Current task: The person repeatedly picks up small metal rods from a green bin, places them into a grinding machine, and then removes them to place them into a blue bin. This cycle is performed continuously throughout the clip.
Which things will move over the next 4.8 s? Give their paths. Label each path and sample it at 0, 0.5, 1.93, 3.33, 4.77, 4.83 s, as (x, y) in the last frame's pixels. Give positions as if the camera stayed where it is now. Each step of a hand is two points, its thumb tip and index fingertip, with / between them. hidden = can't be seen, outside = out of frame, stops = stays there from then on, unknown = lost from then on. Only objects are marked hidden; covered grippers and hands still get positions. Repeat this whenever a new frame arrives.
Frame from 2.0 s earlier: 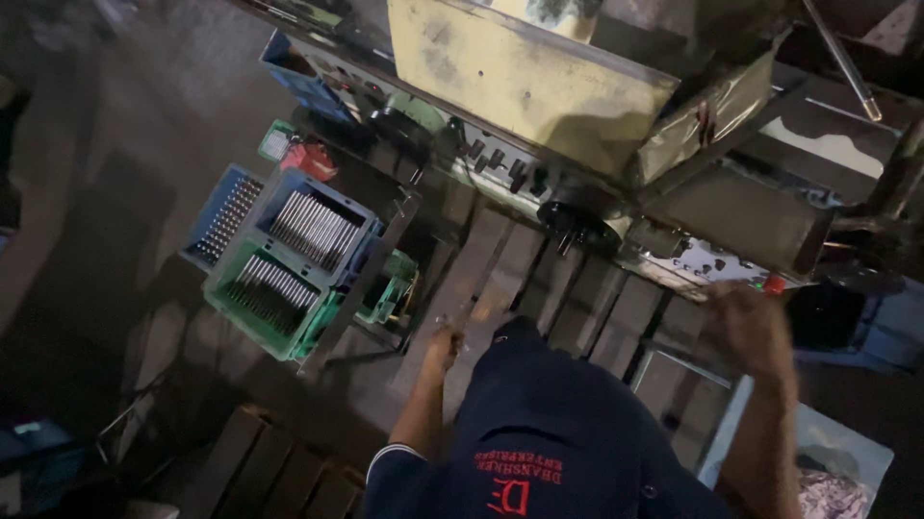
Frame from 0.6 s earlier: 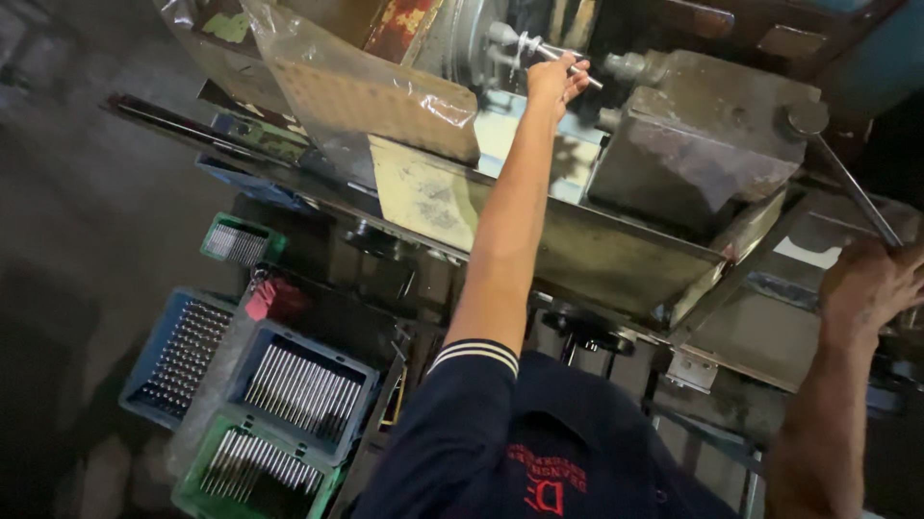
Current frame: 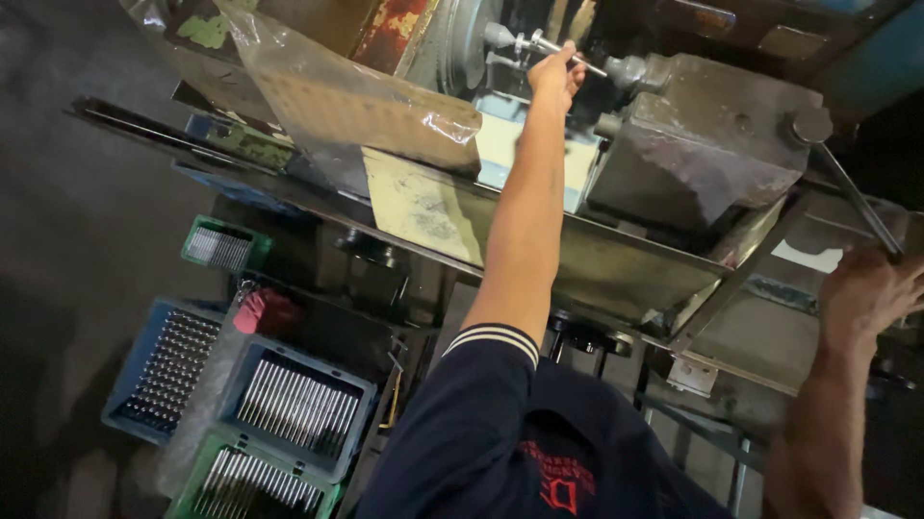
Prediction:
small steel rod: (575, 58) (576, 61) (539, 44) hidden hidden hidden
small steel rod: (549, 66) (552, 71) (517, 76) (605, 455) (579, 467) (580, 463)
small dark-handled key tool: hidden hidden hidden (638, 443) (615, 473) (615, 473)
small metal drive clamp: (536, 39) (543, 43) (507, 39) hidden hidden hidden
small metal drive clamp: (518, 58) (527, 67) (491, 91) (614, 449) (590, 459) (591, 453)
left hand: (573, 38)/(573, 47) (574, 41)/(572, 48) (520, 53)/(511, 55) (620, 461)/(614, 442) (593, 454)/(587, 445) (593, 455)/(585, 442)
right hand: (855, 260)/(858, 257) (875, 252)/(867, 256) (786, 371)/(787, 366) (644, 441)/(628, 434) (616, 471)/(607, 469) (615, 457)/(614, 473)

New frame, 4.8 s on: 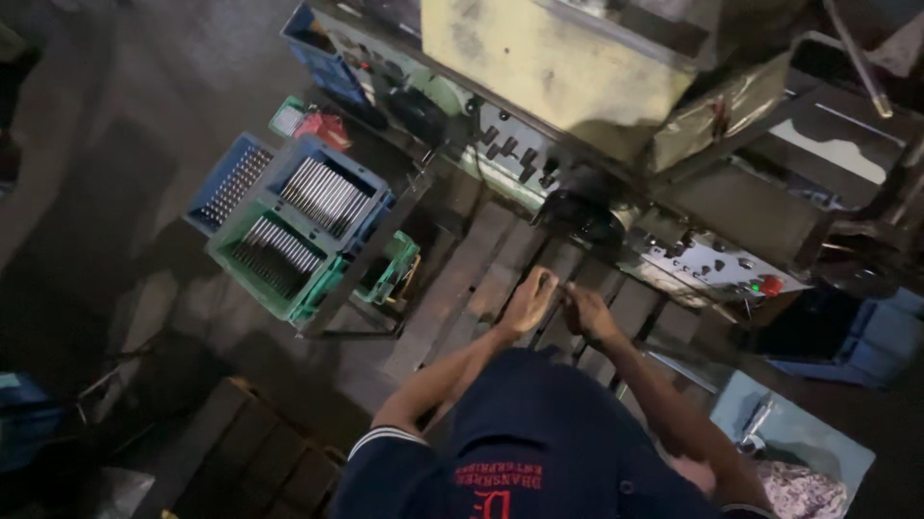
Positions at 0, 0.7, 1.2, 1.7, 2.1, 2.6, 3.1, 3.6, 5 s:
small steel rod: (541, 291) (529, 260) (369, 196) (324, 202) (356, 212) hidden hidden hidden hidden
small steel rod: hidden hidden hidden hidden hidden hidden (321, 261) (363, 255) (532, 264)
small dark-handled key tool: (569, 300) (544, 272) (573, 300) (571, 308) (565, 312) (571, 322) (556, 311) (545, 297) (568, 274)
small metal drive clamp: (552, 280) (541, 260) hidden hidden hidden hidden hidden hidden (542, 251)
left hand: (553, 280)/(550, 277) (536, 255)/(544, 256) (372, 197)/(372, 190) (323, 205)/(325, 203) (357, 213)/(361, 214) (298, 242)/(304, 240) (325, 271)/(328, 256) (361, 247)/(375, 256) (533, 251)/(553, 248)
right hand: (572, 285)/(569, 300) (533, 260)/(537, 246) (562, 292)/(565, 299) (559, 301)/(559, 303) (554, 311)/(557, 313) (552, 313)/(559, 321) (542, 308)/(548, 306) (531, 297)/(537, 292) (570, 255)/(576, 287)

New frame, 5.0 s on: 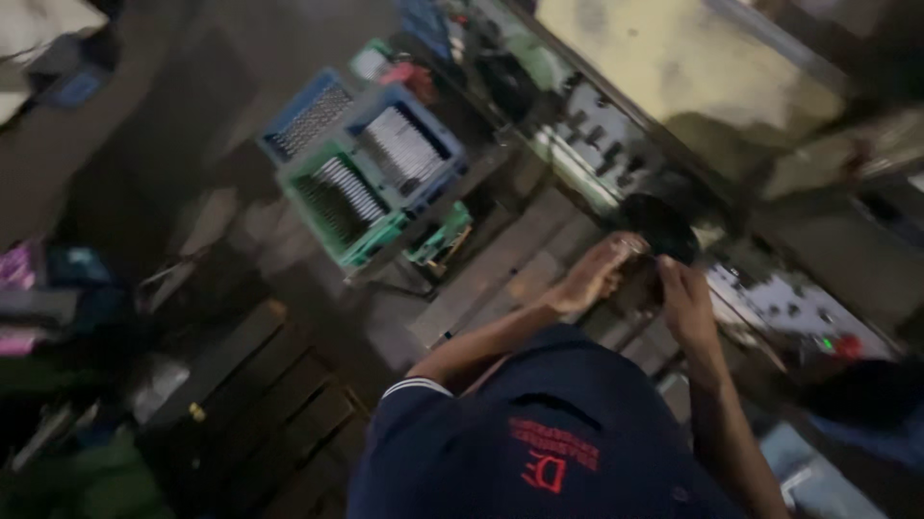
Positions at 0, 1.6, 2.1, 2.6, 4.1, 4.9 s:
small steel rod: (618, 257) (535, 251) (465, 302) (488, 288) outside outside
small dark-handled key tool: (657, 274) (676, 346) hidden hidden hidden hidden
small metal drive clamp: (632, 245) (534, 238) (464, 287) (484, 267) outside outside
left hand: (625, 243)/(643, 245) (551, 237)/(551, 228) (483, 296)/(480, 301) (499, 281)/(498, 280) outside outside
right hand: (664, 255)/(661, 289) (681, 309)/(677, 327) (653, 350)/(655, 362) (656, 344)/(657, 346) outside outside

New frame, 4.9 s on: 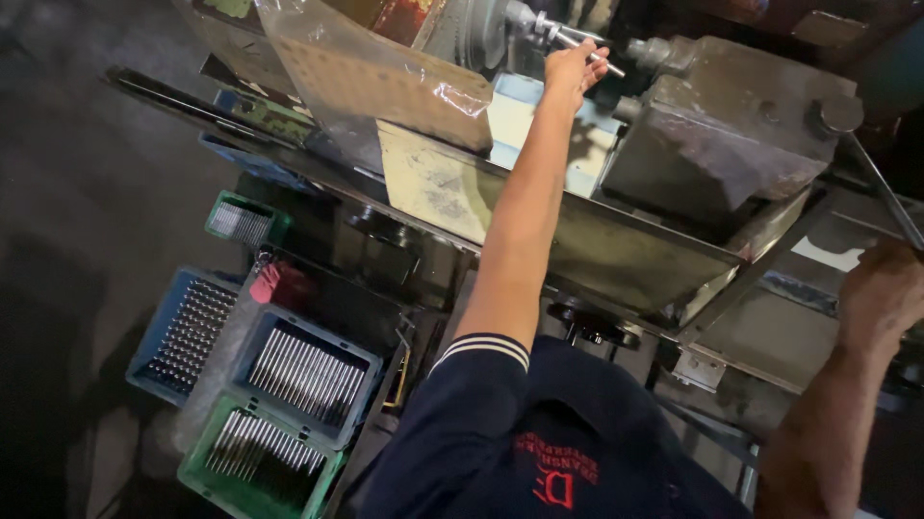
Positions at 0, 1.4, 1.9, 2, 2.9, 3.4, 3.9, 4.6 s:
small steel rod: (580, 35) (564, 38) (545, 31) (545, 24) (538, 21) (512, 41) (673, 411) (619, 493)
small steel rod: (589, 53) (574, 26) (556, 15) (557, 8) (539, 5) (539, 5) hidden hidden
steel tailstock lever: (884, 193) (899, 189) (875, 184) (875, 178) (851, 165) (836, 174) stops
small dark-handled key tool: hidden hidden hidden hidden hidden hidden (665, 384) (622, 432)
small metal drive clamp: (541, 23) (532, 35) (515, 30) (515, 25) (491, 40) (477, 48) (644, 345) (627, 468)
small metal drive clamp: (554, 32) (542, 12) (524, 4) outside outside outside hidden hidden
left hand: (592, 37)/(595, 43) (579, 10)/(573, 19) outside/(562, 4) outside/(558, 0) (524, 5)/(528, 14) outside/(507, 3) (629, 313)/(634, 294) (615, 434)/(606, 422)
right hand: (877, 261)/(865, 261) (901, 239)/(878, 245) (869, 241)/(873, 239) (864, 238)/(868, 236) (852, 254)/(844, 253) (671, 355)/(670, 339) (691, 377)/(671, 366) (622, 414)/(611, 421)

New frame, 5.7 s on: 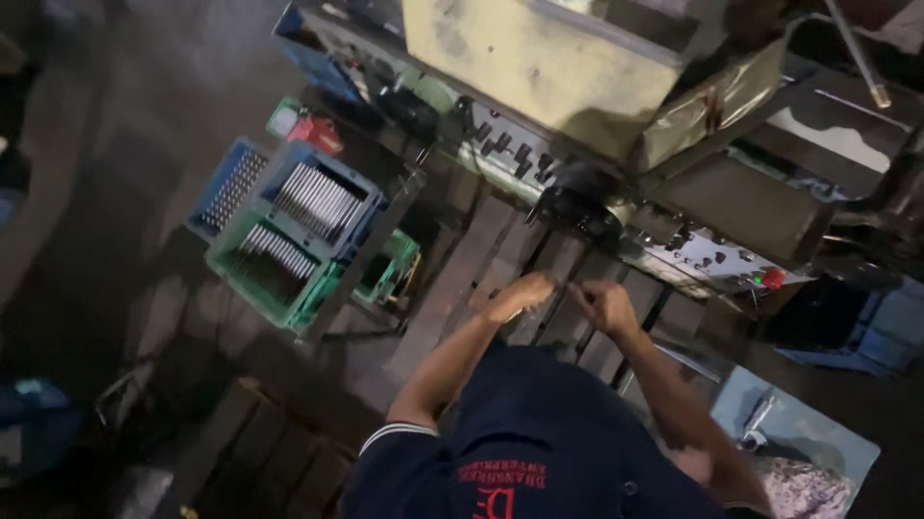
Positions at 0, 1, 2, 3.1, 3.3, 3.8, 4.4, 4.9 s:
small steel rod: (523, 306) (363, 190) hidden hidden hidden hidden hidden hidden
small steel rod: hidden hidden (336, 270) (446, 280) (482, 298) (470, 293) (455, 274) (450, 261)
small dark-handled key tool: (580, 293) (586, 316) (555, 310) (506, 287) (483, 291) (497, 287) (495, 283) (488, 276)
small metal drive clamp: (550, 284) hidden hidden (493, 283) (478, 281) (477, 278) (461, 262) (455, 253)
left hand: (557, 278)/(561, 278) (361, 196)/(365, 184) (336, 276)/(339, 262) (446, 278)/(462, 278) (483, 284)/(483, 304) (464, 272)/(485, 280) (446, 263)/(469, 261) (446, 259)/(467, 248)
right hand: (570, 292)/(579, 291) (574, 309)/(574, 312) (541, 313)/(545, 312) (496, 289)/(498, 279) (481, 291)/(477, 280) (500, 271)/(494, 279) (490, 260)/(486, 286) (490, 251)/(483, 281)

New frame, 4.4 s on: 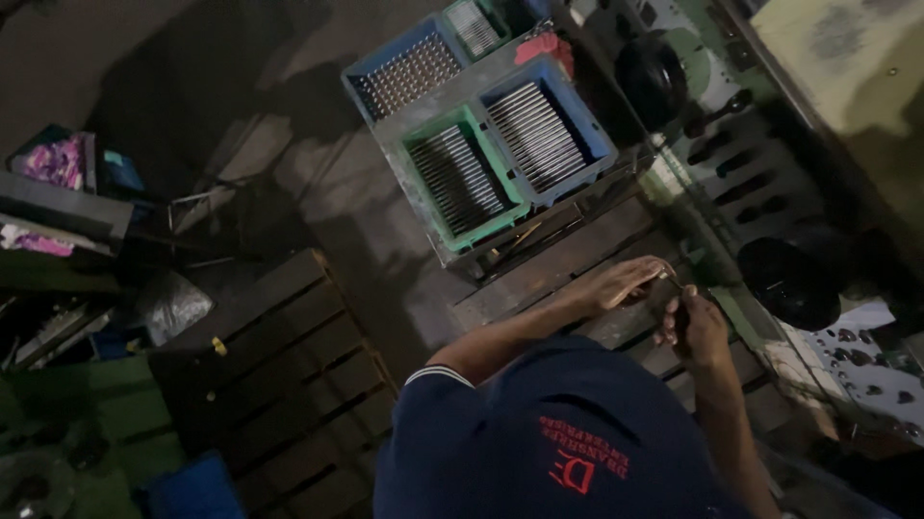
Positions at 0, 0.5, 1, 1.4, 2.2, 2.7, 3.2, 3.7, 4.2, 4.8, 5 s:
small steel rod: (650, 277) (674, 266) (692, 269) (696, 270) (715, 285) (658, 235) (474, 312) (507, 302) (490, 303) (498, 307) (483, 314)
small dark-handled key tool: (681, 308) (700, 302) (719, 303) (722, 298) (737, 304) (761, 307) hidden hidden hidden hidden hidden
small metal drive clamp: (666, 270) (686, 262) (700, 262) (704, 265) (728, 286) (670, 231) (480, 307) (511, 292) (492, 294) (501, 298) (488, 306)
left hand: (652, 262)/(671, 272) (676, 262)/(697, 264) (689, 259)/(715, 265) (686, 255)/(716, 269) (721, 294)/(745, 274) (671, 239)/(677, 223) (491, 314)/(485, 315) (508, 316)/(506, 303) (496, 311)/(491, 304) (505, 308)/(502, 306) (493, 319)/(491, 322)
right hand: (691, 284)/(668, 306) (719, 279)/(691, 303) (730, 283)/(701, 306) (712, 293)/(734, 309) (758, 305)/(718, 293) (764, 296)/(731, 309) (691, 320)/(677, 340) (662, 319)/(653, 337) (664, 332)/(654, 347) (672, 339)/(664, 350) (681, 345)/(671, 353)

